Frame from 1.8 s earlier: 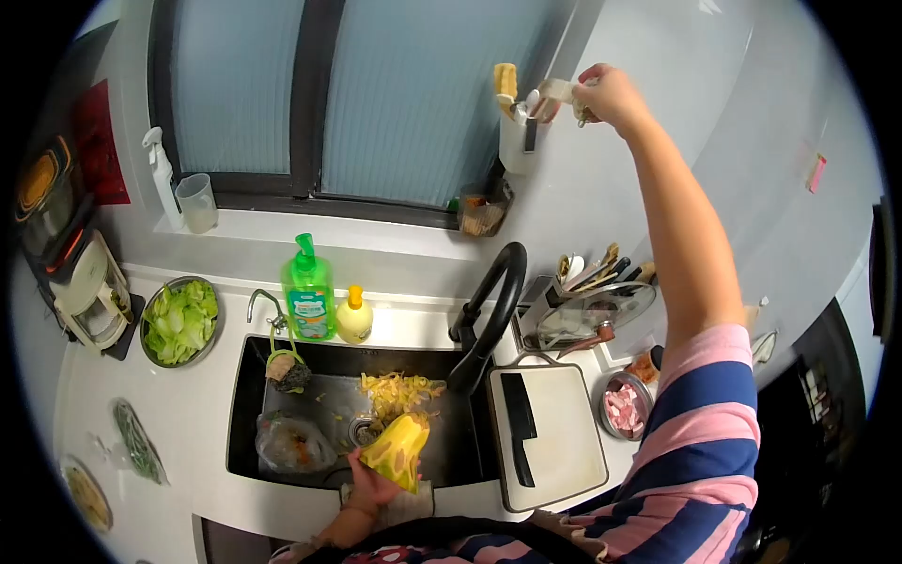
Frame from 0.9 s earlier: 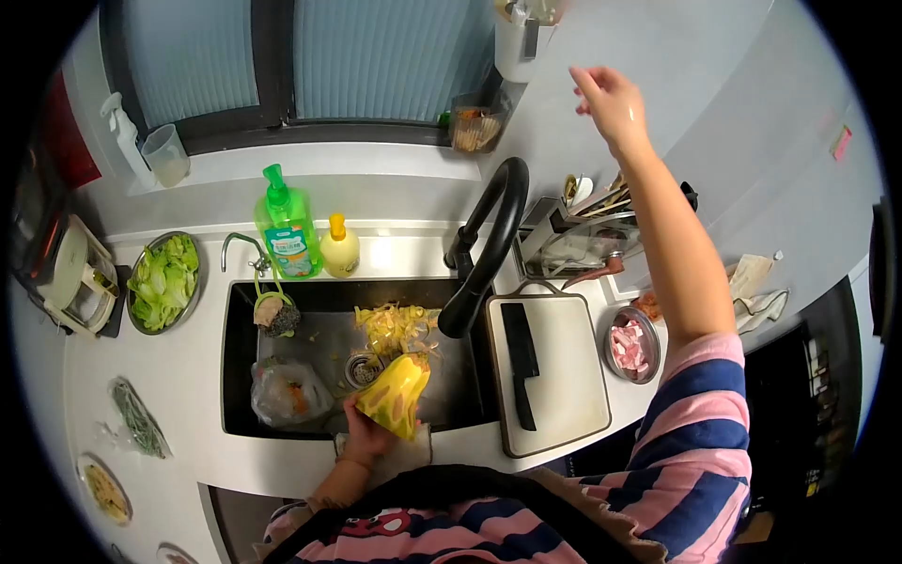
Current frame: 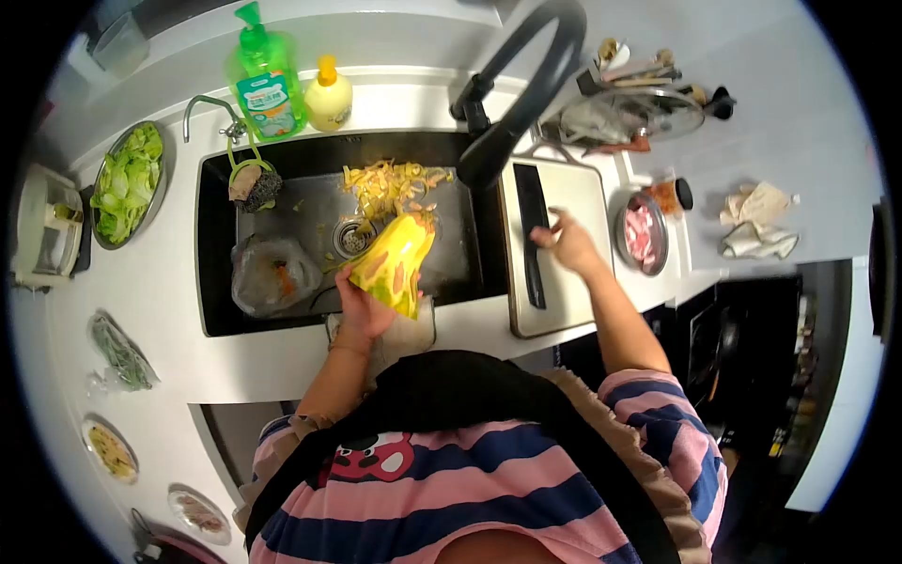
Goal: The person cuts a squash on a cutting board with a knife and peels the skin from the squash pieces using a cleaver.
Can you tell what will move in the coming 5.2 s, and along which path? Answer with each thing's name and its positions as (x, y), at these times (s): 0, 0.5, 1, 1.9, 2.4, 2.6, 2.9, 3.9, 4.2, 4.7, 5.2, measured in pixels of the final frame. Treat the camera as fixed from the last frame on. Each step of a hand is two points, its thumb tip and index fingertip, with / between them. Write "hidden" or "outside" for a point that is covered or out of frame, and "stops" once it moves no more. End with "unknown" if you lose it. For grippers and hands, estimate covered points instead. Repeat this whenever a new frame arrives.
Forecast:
yellow squash: (393, 262) (453, 267) (577, 261) (563, 268) (552, 270) (554, 273) (554, 274) (555, 271) stops
black cleaver: (533, 223) (561, 235) (584, 234) (559, 238) (557, 240) (550, 243) (548, 234) (540, 222) (573, 211) (586, 238) (585, 240)
small round squash end: hidden hidden hidden hidden hidden hidden hidden (577, 214) (577, 214) (546, 181) (267, 284)
left hand: (349, 262)/(395, 245) (414, 249)/(449, 246) (558, 243)/(567, 249) (573, 264)/(559, 248) (565, 268)/(553, 249) (569, 272)/(556, 261) (566, 265)/(550, 245) (567, 271)/(537, 241) (573, 241)/(549, 207) (554, 195)/(542, 179) (259, 295)/(248, 284)
right hand: (536, 234)/(554, 208) (573, 272)/(578, 246) (608, 280)/(605, 265) (588, 292)/(589, 263) (595, 286)/(593, 265) (589, 287)/(587, 265) (590, 271)/(591, 263) (580, 250)/(579, 244) (596, 254)/(598, 252) (596, 281)/(596, 267) (593, 286)/(590, 275)

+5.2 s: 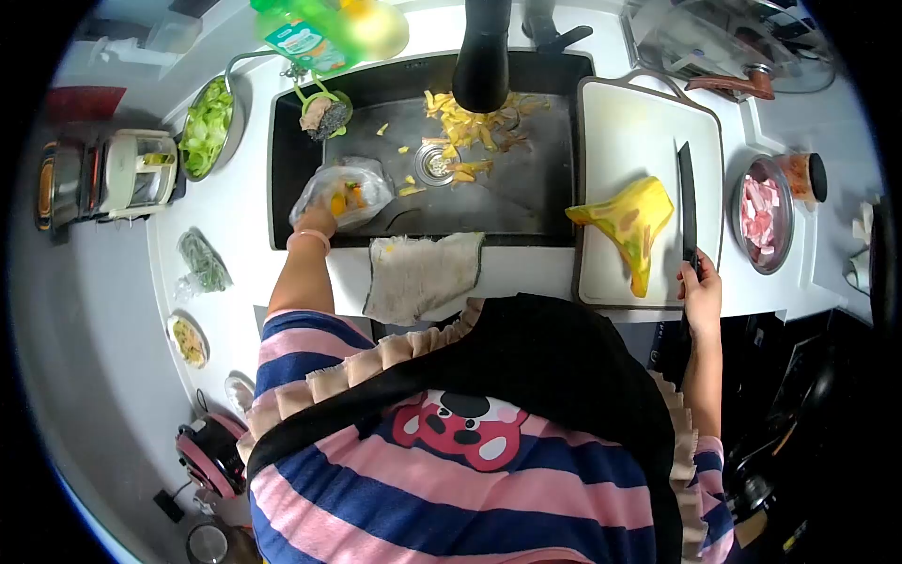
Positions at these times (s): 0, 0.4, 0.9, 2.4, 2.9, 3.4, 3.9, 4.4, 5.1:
yellow squash: (627, 226) (627, 226) (634, 231) (534, 272) (440, 251) (580, 220) (645, 240) (646, 240) (655, 263)
black cleaver: (688, 202) (690, 206) (699, 205) (496, 197) (523, 161) (661, 191) (683, 204) (677, 198) (696, 196)
left hand: (327, 214)/(320, 204) (409, 164)/(404, 153) (670, 234)/(641, 187) (528, 246)/(493, 191) (476, 283)/(396, 222) (591, 288)/(623, 288) (600, 255)/(634, 271) (624, 299)/(607, 216) (597, 293)/(632, 253)
right hand: (684, 264)/(686, 248) (686, 263)/(683, 253) (695, 265)/(699, 250) (606, 244)/(590, 205) (611, 236)/(598, 197) (679, 262)/(683, 243) (687, 272)/(685, 257) (675, 266)/(672, 257) (695, 268)/(692, 257)

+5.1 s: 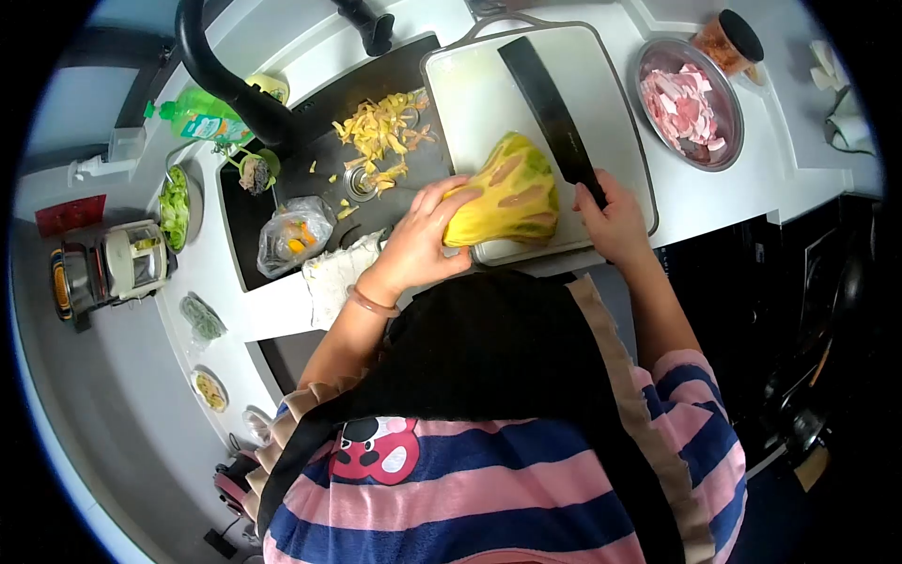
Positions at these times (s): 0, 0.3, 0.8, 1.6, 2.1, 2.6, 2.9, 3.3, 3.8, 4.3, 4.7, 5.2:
yellow squash: (506, 199) (484, 197) (477, 195) (499, 205) (495, 186) (527, 175) (527, 173) (528, 174) (525, 161) (522, 150) (527, 144) (529, 140)
black cleaver: (547, 110) (524, 124) (511, 116) (473, 176) (570, 121) (556, 156) (564, 158) (538, 172) (523, 168) (514, 156) (526, 147) (527, 130)
left hand: (465, 251)/(481, 198) (477, 244)/(445, 181) (473, 241)/(444, 180) (349, 166)/(371, 149) (461, 179)/(448, 161) (492, 157)/(482, 142) (487, 159)/(470, 146) (493, 166)/(470, 152) (488, 166)/(463, 156) (437, 144)/(423, 131) (488, 83)/(495, 68) (487, 75)/(505, 51)
right hand: (580, 188)/(577, 178) (587, 182)/(580, 164) (570, 178)/(570, 161) (553, 216)/(548, 167) (615, 204)/(622, 187) (615, 230)/(621, 216) (608, 238)/(621, 229) (596, 236)/(607, 229) (581, 220)/(603, 220) (591, 197)/(606, 194) (593, 184)/(607, 180) (606, 167)/(609, 160)

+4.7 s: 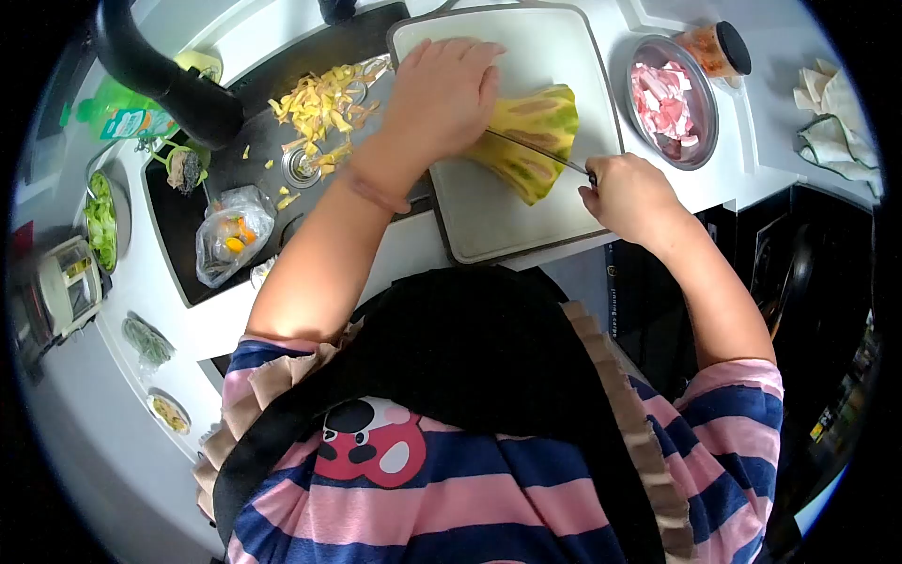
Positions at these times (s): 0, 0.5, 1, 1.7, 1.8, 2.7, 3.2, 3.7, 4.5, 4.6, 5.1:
yellow squash: (519, 140) (518, 133) (520, 130) (521, 127) (522, 126) (502, 142) (501, 142) (499, 137) (508, 144) (507, 148) (489, 174)
black cleaver: (519, 144) (521, 124) (524, 125) (524, 131) (517, 132) (488, 136) (479, 135) (475, 127) (515, 139) (470, 117) (527, 146)
left hand: (494, 73)/(500, 54) (488, 61)/(508, 34) (487, 60)/(505, 25) (491, 64)/(508, 22) (504, 64)/(516, 20) (553, 119)/(537, 78) (560, 125)/(534, 77) (560, 150)/(534, 83) (552, 157)/(528, 103) (549, 164)/(531, 106) (501, 191)/(491, 108)
right hand: (592, 191)/(605, 187) (607, 174)/(607, 166) (610, 172)/(611, 166) (603, 173)/(602, 163) (590, 171)/(593, 165) (555, 180)/(555, 173) (556, 175)/(555, 170) (549, 177)/(553, 166) (563, 192)/(566, 176) (534, 173)/(528, 157) (566, 173)/(580, 170)

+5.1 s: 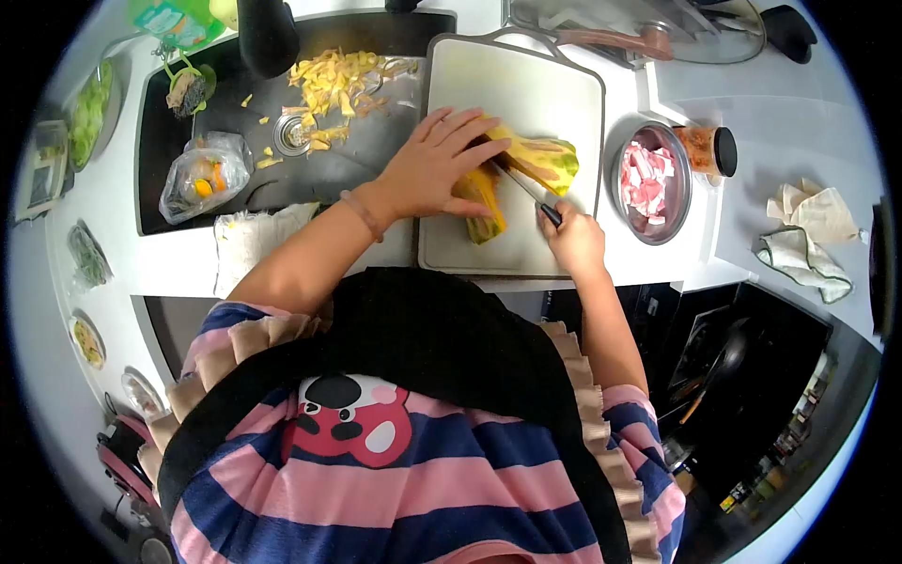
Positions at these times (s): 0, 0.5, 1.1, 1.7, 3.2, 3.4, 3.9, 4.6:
yellow squash: (478, 197) (470, 186) (496, 196) (489, 200) (296, 181) (303, 179) (320, 168) (323, 203)
black cleaver: (516, 183) (523, 126) (543, 169) (641, 178) (286, 256) (297, 258) (319, 224) (404, 44)
left hand: (490, 214)/(507, 140) (435, 182)/(464, 143) (458, 203)/(473, 164) (472, 225)/(461, 163) (307, 255)/(310, 211) (328, 261)/(322, 212) (368, 271)/(354, 223) (342, 273)/(298, 174)
right hand: (544, 216)/(556, 218) (559, 187)/(572, 195) (563, 238)/(574, 254) (595, 267)/(612, 248) (404, 262)/(330, 232) (419, 252)/(330, 207) (429, 240)/(354, 172) (400, 201)/(429, 210)

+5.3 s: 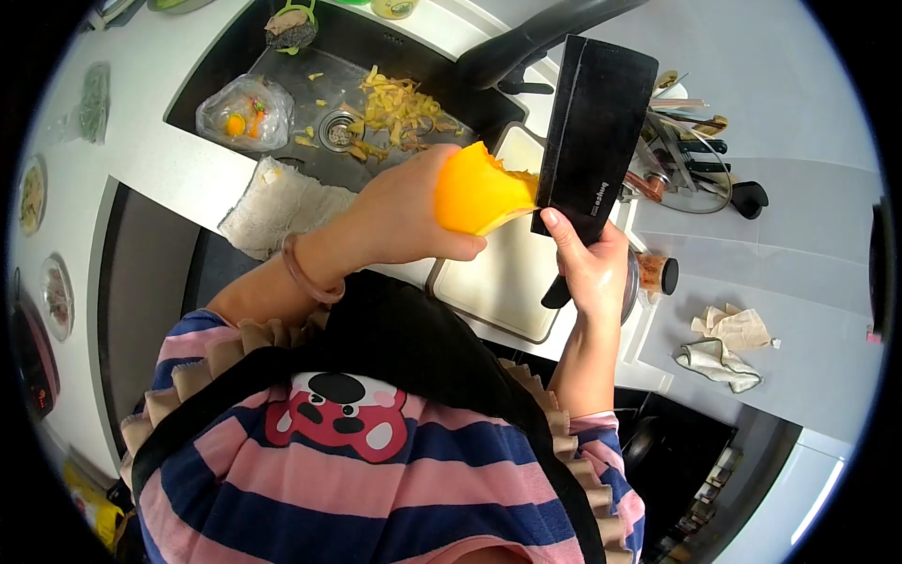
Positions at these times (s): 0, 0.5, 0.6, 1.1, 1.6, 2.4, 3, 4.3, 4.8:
yellow squash: (481, 190) (480, 187) (483, 185) (478, 186) (478, 182) (444, 151) (406, 137) (449, 181) (440, 183)
black cleaver: (596, 138) (593, 140) (601, 140) (585, 145) (593, 149) (576, 120) (550, 109) (416, 190) (457, 160)
left hand: (472, 243)/(459, 154) (472, 238)/(457, 150) (478, 240)/(462, 147) (467, 238)/(456, 146) (473, 235)/(459, 145) (433, 183)/(431, 154) (373, 142)/(411, 114) (430, 186)/(453, 182) (443, 178)/(451, 168)
right hand: (545, 215)/(550, 213) (534, 210)/(547, 209) (533, 209)/(545, 212) (520, 212)/(532, 217) (509, 211)/(522, 207) (512, 176)/(521, 177) (485, 174)/(498, 159) (496, 233)/(491, 181) (473, 213)/(481, 158)

